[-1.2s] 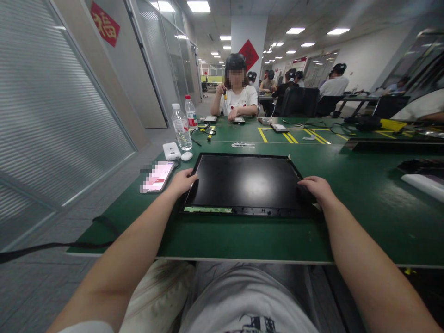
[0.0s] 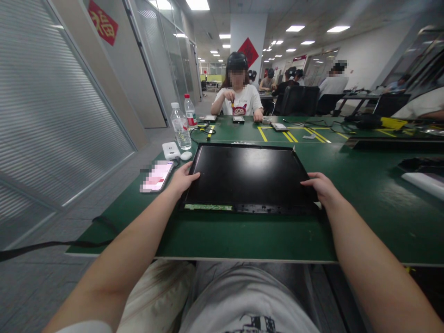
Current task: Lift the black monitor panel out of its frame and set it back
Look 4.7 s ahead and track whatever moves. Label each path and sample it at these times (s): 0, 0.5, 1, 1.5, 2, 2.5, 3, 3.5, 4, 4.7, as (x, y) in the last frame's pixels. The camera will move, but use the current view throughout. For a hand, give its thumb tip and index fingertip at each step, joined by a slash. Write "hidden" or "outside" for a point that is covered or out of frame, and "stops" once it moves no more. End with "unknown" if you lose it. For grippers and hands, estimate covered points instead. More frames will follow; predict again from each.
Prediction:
right hand: (301, 184)/(306, 176) (300, 183)/(305, 176) (298, 183)/(305, 176) (299, 182)/(303, 177) (299, 186)/(299, 182) (300, 186)/(299, 181) (300, 186)/(298, 181) (300, 186)/(298, 181) (300, 180)/(301, 175) (304, 170)/(303, 168)

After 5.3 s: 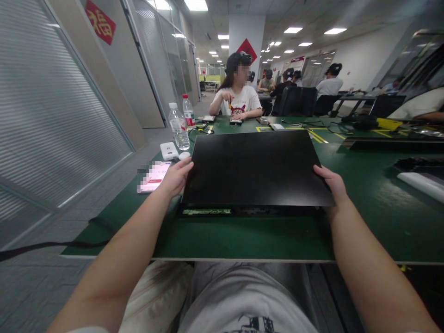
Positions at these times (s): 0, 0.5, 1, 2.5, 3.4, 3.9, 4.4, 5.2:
black monitor panel: (254, 168) (299, 166) (341, 164) (330, 164) (331, 164) hidden hidden (242, 167)
left hand: (197, 165)/(195, 159) (190, 170)/(192, 169) (187, 165)/(185, 168) (198, 173)/(195, 173) (192, 184)/(197, 174) (195, 180)/(197, 175) (190, 162)/(190, 162) (179, 161)/(184, 154)

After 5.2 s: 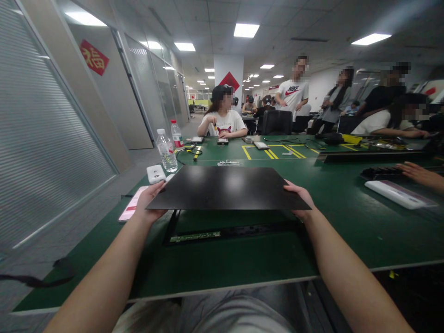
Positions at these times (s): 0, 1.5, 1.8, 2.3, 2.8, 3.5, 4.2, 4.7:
left hand: (166, 185)/(172, 178) (178, 189)/(179, 177) (178, 191)/(180, 180) (178, 192)/(180, 181) (182, 193)/(182, 183) (184, 193)/(185, 184) stops
right hand: (283, 188)/(273, 177) (283, 190)/(283, 181) (283, 187)/(283, 183) stops

